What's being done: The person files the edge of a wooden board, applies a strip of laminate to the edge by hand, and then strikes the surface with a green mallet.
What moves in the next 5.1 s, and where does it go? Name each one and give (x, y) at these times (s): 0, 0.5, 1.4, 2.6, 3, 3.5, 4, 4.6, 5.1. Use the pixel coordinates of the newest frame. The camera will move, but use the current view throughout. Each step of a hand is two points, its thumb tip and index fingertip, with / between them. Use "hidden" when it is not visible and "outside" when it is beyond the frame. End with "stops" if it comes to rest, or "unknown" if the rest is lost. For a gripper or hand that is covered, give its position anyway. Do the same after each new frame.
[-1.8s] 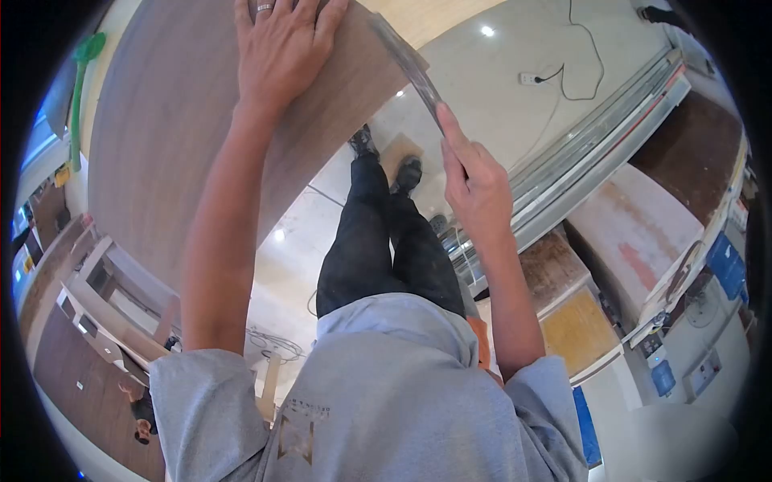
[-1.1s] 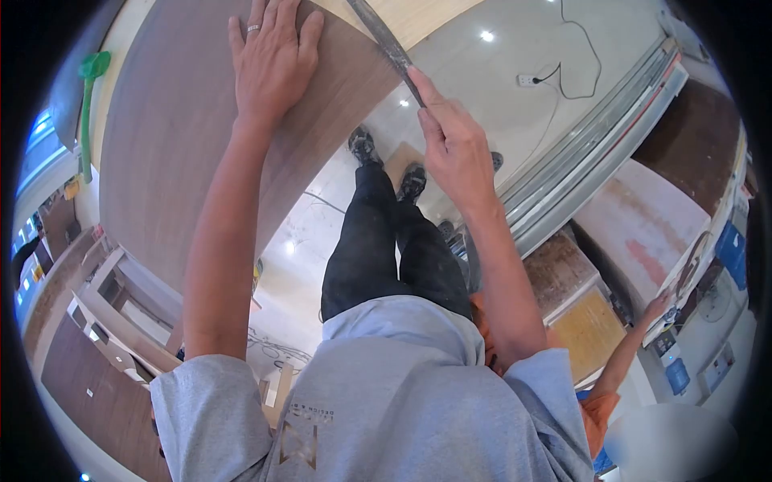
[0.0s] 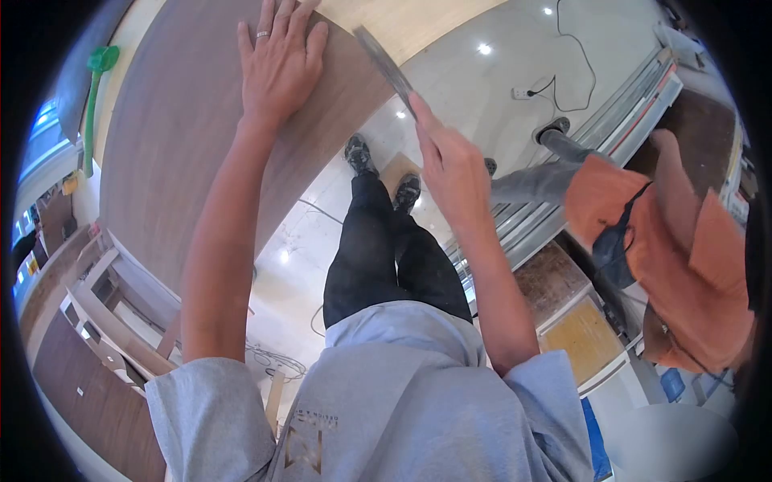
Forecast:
long flat metal file: (403, 89) (406, 110) (400, 112) (404, 95) (406, 67) (403, 79) (411, 94) (397, 87) (430, 53)
right hand: (422, 133)/(413, 96) (428, 151)/(421, 117) (417, 153)/(409, 120) (421, 139)/(414, 103) (421, 105)/(415, 71) (418, 121)/(414, 85) (427, 139)/(424, 105) (420, 128)/(414, 98) (439, 99)/(440, 65)

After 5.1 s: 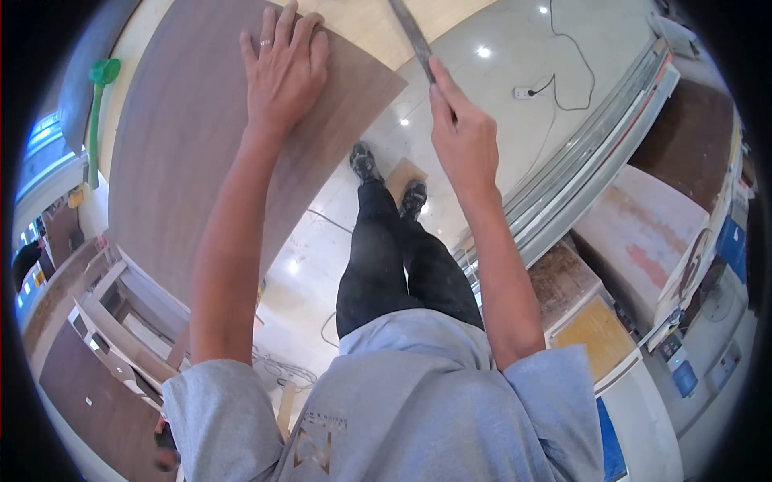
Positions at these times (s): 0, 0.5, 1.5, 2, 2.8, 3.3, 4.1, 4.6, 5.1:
long flat metal file: (423, 53) (468, 82) (378, 115) (383, 73) (379, 94) (389, 83) (390, 93) (382, 126) (383, 103)
left hand: (321, 35)/(310, 18) (347, 56)/(339, 15) (260, 97)/(243, 64) (256, 102)/(234, 73) (261, 101)/(241, 67) (260, 98)/(241, 64) unknown
right hand: (436, 98)/(434, 64) (469, 114)/(475, 88) (402, 154)/(384, 114) (407, 118)/(395, 83) (402, 132)/(387, 91) (413, 126)/(400, 88) (412, 140)/(401, 97) (403, 162)/(389, 125) (406, 140)/(395, 102)

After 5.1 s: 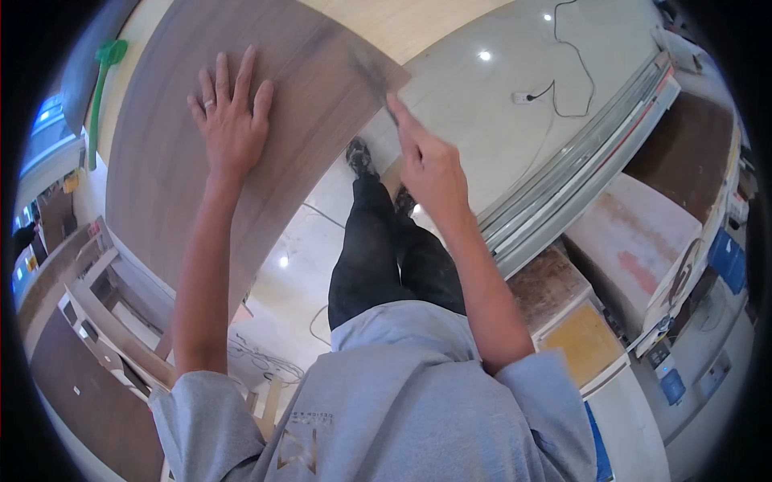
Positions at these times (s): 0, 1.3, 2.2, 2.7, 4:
long flat metal file: (386, 96) (459, 104) (379, 167) (384, 172) (369, 161)
right hand: (406, 133)/(398, 96) (459, 144)/(467, 111) (403, 206)/(390, 173) (401, 208)/(393, 176) (388, 195)/(377, 164)

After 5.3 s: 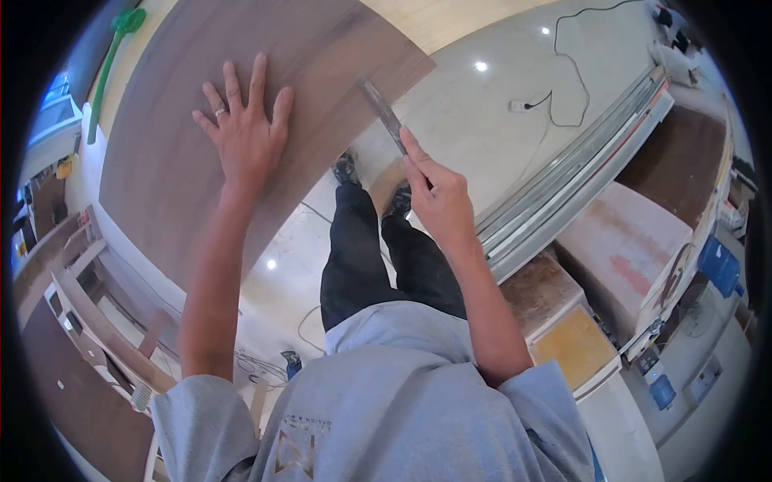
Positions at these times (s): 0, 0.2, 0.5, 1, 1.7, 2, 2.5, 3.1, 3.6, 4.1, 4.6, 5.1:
long flat metal file: (393, 127) (394, 64) (400, 111) (514, 132) (374, 177) (349, 128) (364, 138) (360, 186) (367, 165) (366, 127) (382, 96) (371, 141)
right hand: (406, 160)/(405, 129) (408, 102)/(406, 73) (414, 146)/(411, 114) (507, 158)/(519, 134) (393, 208)/(380, 178) (372, 166)/(358, 134) (378, 172)/(374, 143) (371, 217)/(368, 189) (378, 195)/(376, 168) (378, 170)/(377, 135) (392, 136)/(393, 97) (381, 183)/(375, 149)

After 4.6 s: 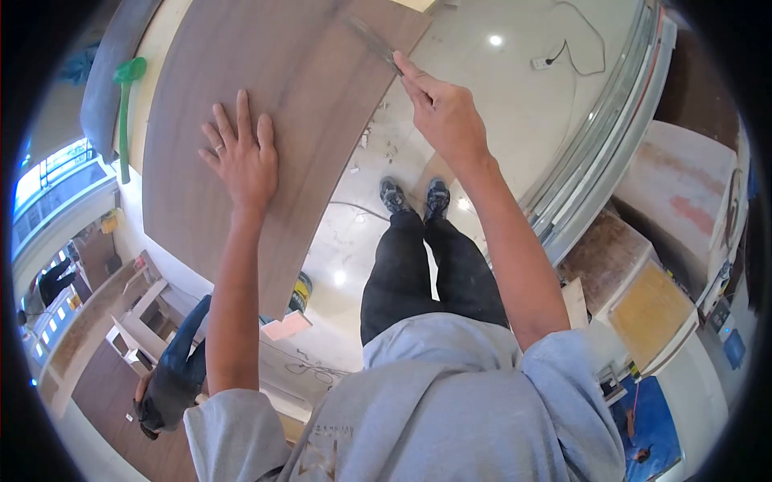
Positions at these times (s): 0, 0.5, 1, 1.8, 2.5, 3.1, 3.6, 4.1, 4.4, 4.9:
long flat metal file: (388, 57) (392, 101) (368, 182) (386, 145) (370, 93) (378, 78) (382, 125) (380, 174) (506, 217) (507, 280)
right hand: (411, 92)/(399, 55) (413, 141)/(398, 107) (406, 213)/(383, 181) (408, 183)/(399, 145) (409, 134)/(382, 94) (404, 128)/(387, 89) (410, 172)/(392, 135) (410, 212)/(386, 178) (504, 240)/(514, 221) (503, 303)/(500, 285)

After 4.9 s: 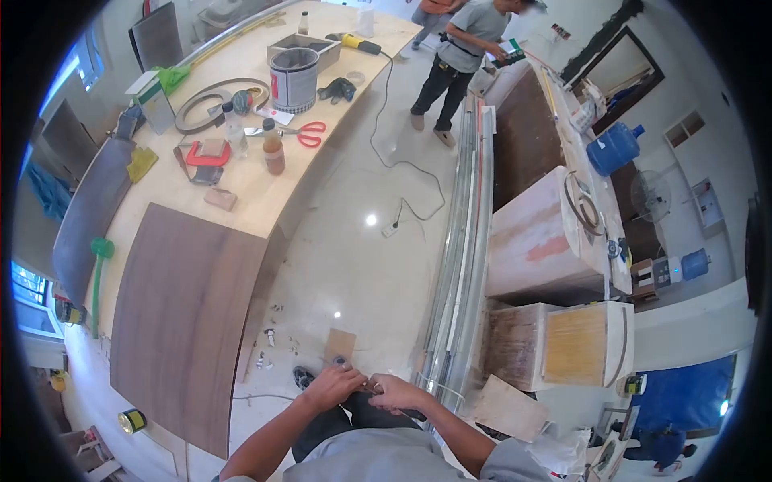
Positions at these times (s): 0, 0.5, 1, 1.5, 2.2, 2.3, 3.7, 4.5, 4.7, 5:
long flat metal file: (368, 387) (425, 358) (264, 354) (244, 322) (267, 361) (257, 344) (264, 349) (290, 260) (322, 298) (357, 339)
left hand: (355, 390)/(363, 382) (270, 394)/(281, 375) (196, 315)/(183, 297) unknown
right hand: (371, 401)/(366, 393) (418, 357)/(421, 354) (286, 369)/(271, 350) (263, 341)/(251, 324) (279, 375)/(268, 357) (274, 366)/(262, 347) (280, 364)/(265, 346) (292, 275)/(294, 258) (325, 312)/(327, 296) (360, 355)/(363, 341)

